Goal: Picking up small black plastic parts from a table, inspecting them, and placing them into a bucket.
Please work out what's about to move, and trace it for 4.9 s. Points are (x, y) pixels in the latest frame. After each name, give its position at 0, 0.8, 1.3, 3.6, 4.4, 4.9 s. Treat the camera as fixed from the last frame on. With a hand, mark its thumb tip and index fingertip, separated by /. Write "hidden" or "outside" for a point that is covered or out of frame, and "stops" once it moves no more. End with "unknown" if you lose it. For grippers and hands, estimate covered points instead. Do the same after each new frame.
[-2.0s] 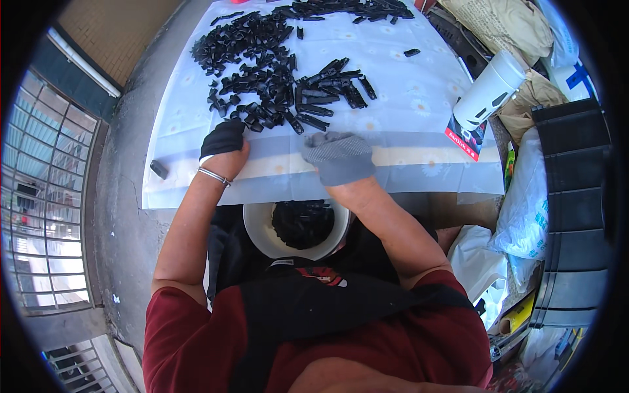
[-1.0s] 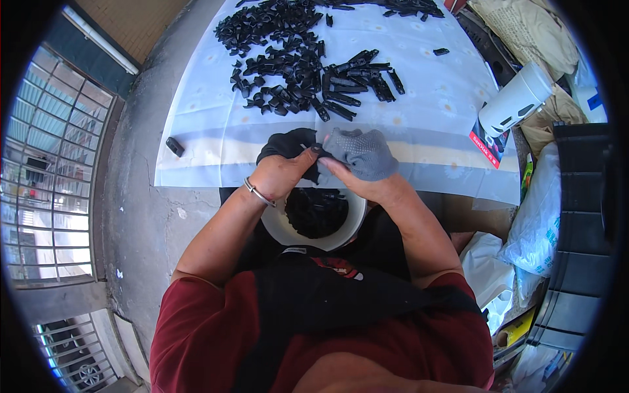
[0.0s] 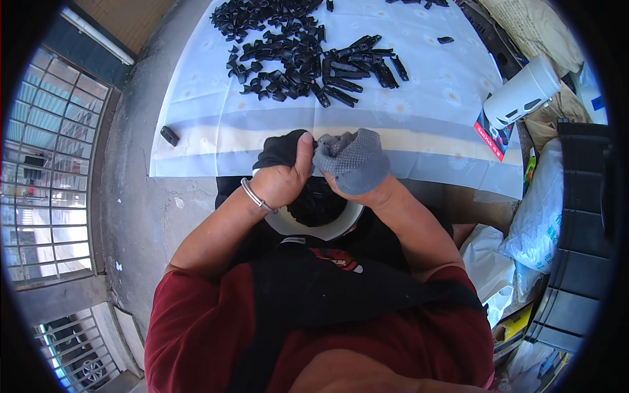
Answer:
left hand: (308, 138)/(309, 151) (278, 103)/(277, 95) (280, 105)/(277, 95) (276, 98)/(276, 90) (264, 113)/(263, 98) (298, 134)/(305, 143)
right hand: (319, 170)/(316, 151) (354, 105)/(354, 92) (391, 77)/(395, 68) (302, 110)/(294, 106) (347, 92)/(343, 86) (307, 152)/(304, 129)

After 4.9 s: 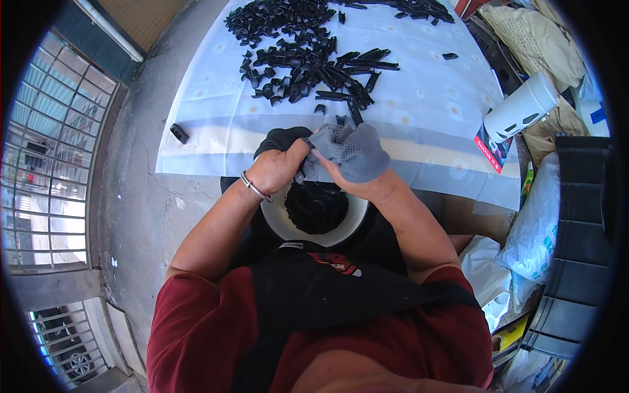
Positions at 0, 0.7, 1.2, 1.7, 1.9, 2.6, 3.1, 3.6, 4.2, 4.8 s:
long black plastic clip: (355, 112) (355, 112) (365, 111) (374, 110) (357, 125) (326, 142) hidden hidden hidden hidden
long black plastic clip: hidden hidden hidden hidden hidden (360, 99) (360, 99) (349, 107) (343, 118) (320, 150)
small black plastic cap: (341, 120) (341, 120) (341, 120) (329, 136) (325, 143) (315, 137) hidden hidden hidden hidden
small black plastic cap: (319, 108) (319, 108) (319, 108) (319, 108) (319, 108) (319, 108) (319, 108) (309, 117) (298, 128) (310, 145)
left hand: (308, 139)/(314, 149) (306, 129)/(306, 149) (312, 138)/(301, 131) (330, 125)/(329, 114) (328, 144)/(320, 133) (305, 125)/(312, 147) (307, 145)/(300, 155) (312, 110)/(318, 101) (292, 128)/(295, 118) (307, 150)/(316, 114)
right hand: (316, 156)/(314, 135) (333, 163)/(325, 150) (351, 138)/(350, 124) (377, 118)/(376, 107) (358, 129)/(356, 118) (340, 154)/(339, 141) (318, 175)/(317, 158) (359, 117)/(366, 103) (354, 127)/(354, 121) (326, 163)/(324, 141)

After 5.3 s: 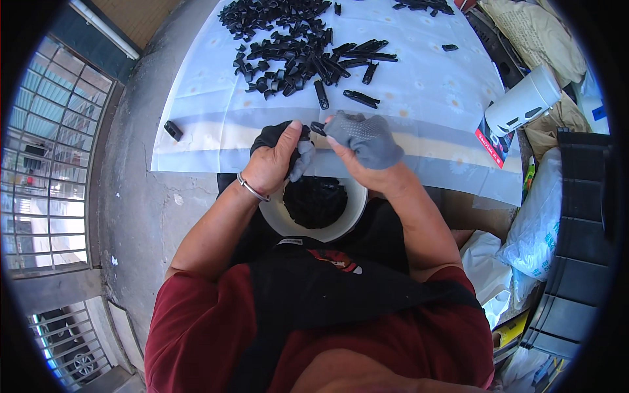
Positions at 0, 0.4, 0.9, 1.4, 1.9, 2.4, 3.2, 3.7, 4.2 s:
long black plastic clip: (362, 98) (362, 98) (353, 94) (325, 112) (319, 152) (318, 132) hidden hidden hidden
long black plastic clip: (321, 94) (321, 94) (321, 94) (321, 94) (321, 94) (321, 94) (321, 94) (328, 104) (335, 114)
left hand: (295, 121)/(310, 141) (308, 126)/(310, 146) (293, 96)/(283, 86) (284, 97)/(284, 82) (306, 150)/(307, 124) (295, 118)/(307, 141) (296, 115)/(289, 110) (301, 90)/(309, 80) (306, 121)/(304, 122)
right hand: (329, 143)/(326, 130) (325, 160)/(318, 144) (359, 103)/(365, 92) (335, 125)/(337, 111) (317, 157)/(315, 143) (321, 150)/(323, 135) (328, 133)/(327, 120) (342, 105)/(329, 100) (340, 123)/(346, 106)

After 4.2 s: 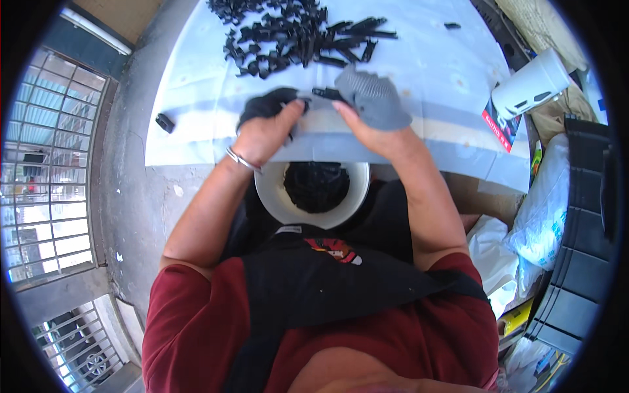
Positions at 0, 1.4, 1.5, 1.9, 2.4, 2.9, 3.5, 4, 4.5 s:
long black plastic clip: (328, 94) (306, 114) (309, 118) (302, 120) (305, 117) (310, 137) hidden hidden hidden
long black plastic clip: (330, 62) (330, 62) (330, 62) (330, 62) (330, 62) (330, 62) (323, 69) (317, 75) (297, 109)
left hand: (300, 103)/(299, 104) (303, 110)/(317, 123) (302, 109)/(320, 119) (300, 109)/(318, 122) (291, 100)/(302, 124) (278, 100)/(269, 106) (271, 83)/(266, 78) (271, 89)/(266, 79) (296, 93)/(301, 99)
right hand: (337, 103)/(343, 85) (324, 124)/(314, 107) (325, 128)/(312, 112) (320, 129)/(307, 114) (331, 139)/(323, 117) (323, 113)/(323, 104) (321, 84)/(333, 74) (330, 90)/(332, 75) (303, 117)/(304, 97)

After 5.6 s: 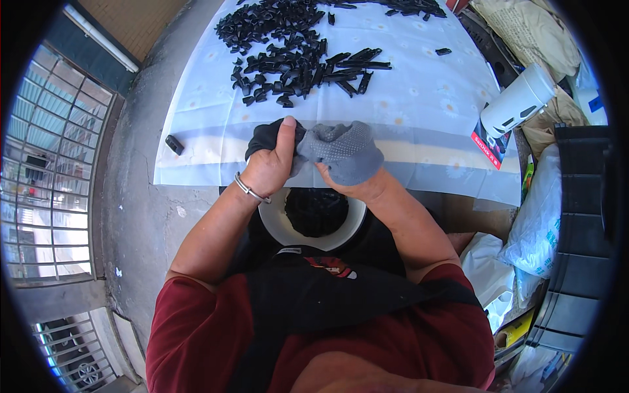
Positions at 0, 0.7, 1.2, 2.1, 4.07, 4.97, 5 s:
long black plastic clip: hidden (304, 134) (300, 176) hidden hidden hidden hidden
long black plastic clip: (346, 87) (346, 87) (335, 95) (315, 109) (313, 171) hidden hidden
long black plastic clip: hidden hidden hidden (345, 85) (345, 85) (334, 103) (331, 107)
left hand: (292, 117)/(299, 140) (290, 117)/(299, 142) (292, 131)/(282, 138) (296, 116)/(299, 114) (283, 118)/(280, 128) (290, 126)/(286, 120) (293, 126)/(288, 120)
right hand: (315, 157)/(309, 140) (323, 160)/(314, 144) (334, 106)/(337, 98) (323, 133)/(325, 118) (323, 140)/(323, 129) (345, 101)/(337, 100) (343, 100)/(335, 99)

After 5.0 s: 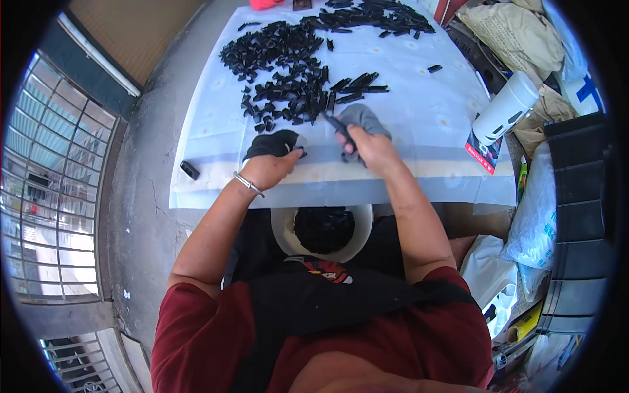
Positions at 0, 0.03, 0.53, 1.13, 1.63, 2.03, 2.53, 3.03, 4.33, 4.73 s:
long black plastic clip: (339, 128) (337, 131) (309, 150) (307, 156) (308, 187) hidden hidden hidden hidden hidden
long black plastic clip: (366, 106) (366, 106) (366, 106) (366, 106) (366, 106) (339, 129) (307, 149) (313, 163) (304, 152) hidden
left hand: (299, 150)/(294, 144) (302, 150)/(297, 145) (305, 157)/(305, 144) (293, 140)/(298, 162) (299, 158)/(293, 166) (296, 128)/(294, 116) (300, 144)/(304, 140) (309, 166)/(311, 144) (296, 143)/(300, 160) (297, 153)/(299, 165)
right hand: (348, 124)/(341, 124) (346, 123)/(339, 123) (315, 163)/(318, 153) (324, 170)/(319, 158) (330, 172)/(324, 159) (353, 139)/(346, 128) (316, 156)/(315, 144) (312, 176)/(308, 155) (322, 171)/(315, 160) (313, 176)/(306, 167)

